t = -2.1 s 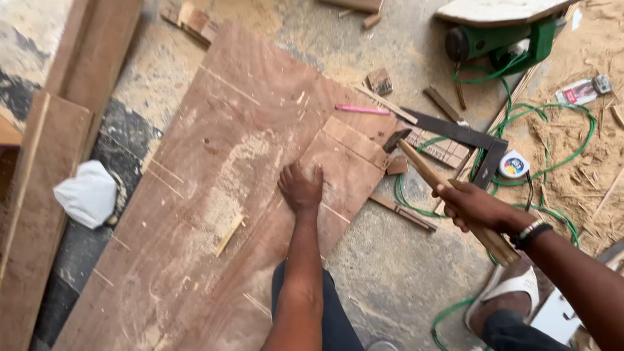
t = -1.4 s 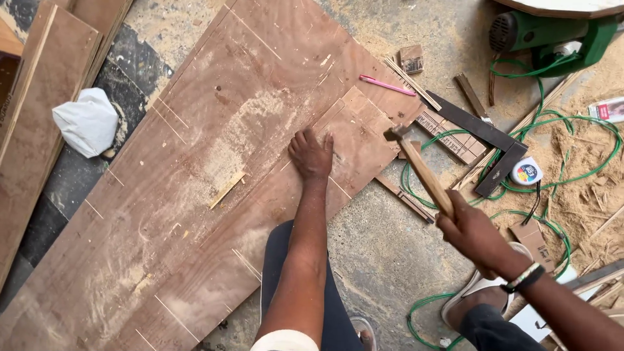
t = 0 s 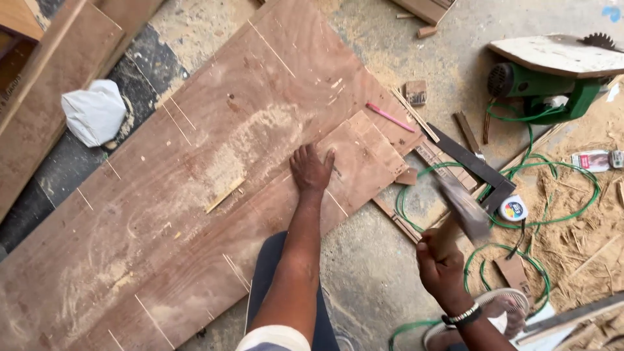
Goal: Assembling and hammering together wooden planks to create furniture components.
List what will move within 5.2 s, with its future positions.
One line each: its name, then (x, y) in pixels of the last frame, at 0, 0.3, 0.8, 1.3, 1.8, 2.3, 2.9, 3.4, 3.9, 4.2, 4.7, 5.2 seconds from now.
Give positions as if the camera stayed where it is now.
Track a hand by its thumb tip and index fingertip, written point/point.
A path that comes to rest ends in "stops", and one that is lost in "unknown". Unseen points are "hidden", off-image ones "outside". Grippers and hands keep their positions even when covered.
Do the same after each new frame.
wooden-handled hammer: (454, 224) (411, 203) (407, 220) (408, 215) (408, 198) (413, 211) (408, 237) (409, 210) (443, 237) (420, 204) (444, 216) (582, 312)
left hand: (334, 149)/(313, 143) (333, 147)/(312, 143) (333, 146)/(314, 144) (334, 144)/(314, 138) (335, 147)/(315, 141) (332, 152)/(314, 146) (330, 162)/(316, 152) (338, 162)/(320, 146) (354, 185)/(319, 142) (356, 185)/(320, 144) (355, 180)/(321, 140) (355, 179)/(320, 140)
right hand: (415, 243)/(417, 233) (414, 244)/(420, 236) (414, 249)/(417, 241) (415, 243)/(424, 229) (418, 244)/(422, 237) (405, 248)/(407, 241) (412, 260)/(418, 260) (409, 249)/(411, 244) (419, 234)/(418, 229) (407, 245)/(406, 243) (427, 234)/(425, 228) outside/(604, 340)

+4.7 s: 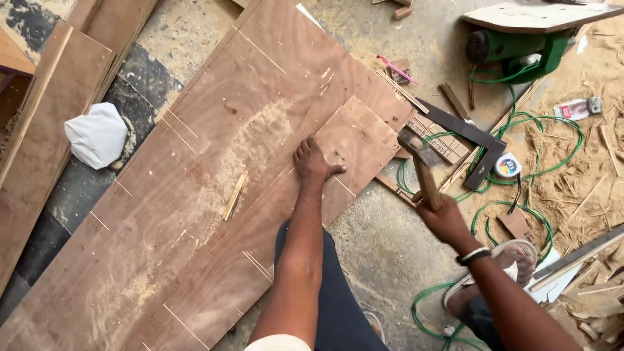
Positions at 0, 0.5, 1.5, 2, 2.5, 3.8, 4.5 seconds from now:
wooden-handled hammer: (424, 174) (570, 254) (444, 188) (444, 188) (444, 188) (313, 76) (472, 190)
left hand: (346, 169)/(307, 136) (345, 167)/(307, 136) (344, 160)/(303, 133) (334, 142)/(298, 134) (318, 132)/(310, 143) (313, 133)/(310, 143) (318, 141)/(310, 144)
right hand: (420, 206)/(417, 202) (590, 292)/(598, 280) (444, 161)/(449, 152) unknown

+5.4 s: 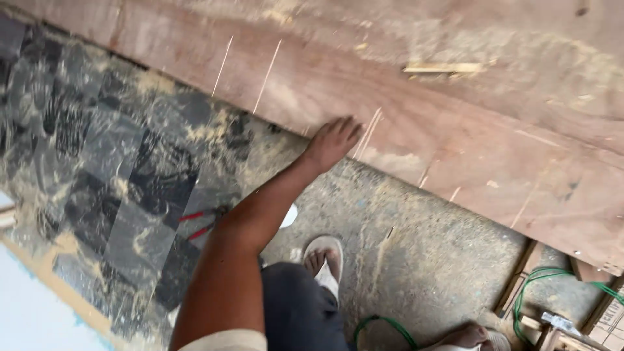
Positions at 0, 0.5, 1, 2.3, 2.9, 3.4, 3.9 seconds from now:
long narrow plywood plank: (291, 86) (291, 86) (308, 95) (295, 87) (297, 92) (302, 92) (291, 89)
left hand: (344, 141)/(360, 122) (351, 137)/(320, 109) (317, 108)/(284, 127) (311, 105)/(282, 127) (305, 114)/(280, 130) (314, 112)/(285, 128) (331, 116)/(299, 136)

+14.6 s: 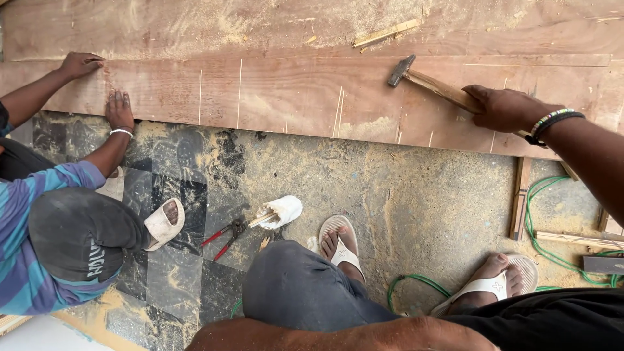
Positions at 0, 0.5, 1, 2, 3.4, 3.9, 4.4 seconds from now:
wooden-handled hammer: (441, 90) (440, 89) (441, 95) (441, 86) (462, 46) (454, 79) (394, 173)
right hand: (474, 121)/(468, 89) (475, 120)/(467, 88) (474, 123)/(467, 93) (474, 118)/(467, 87) (482, 84)/(484, 69) (484, 117)/(490, 91) (441, 182)/(423, 163)

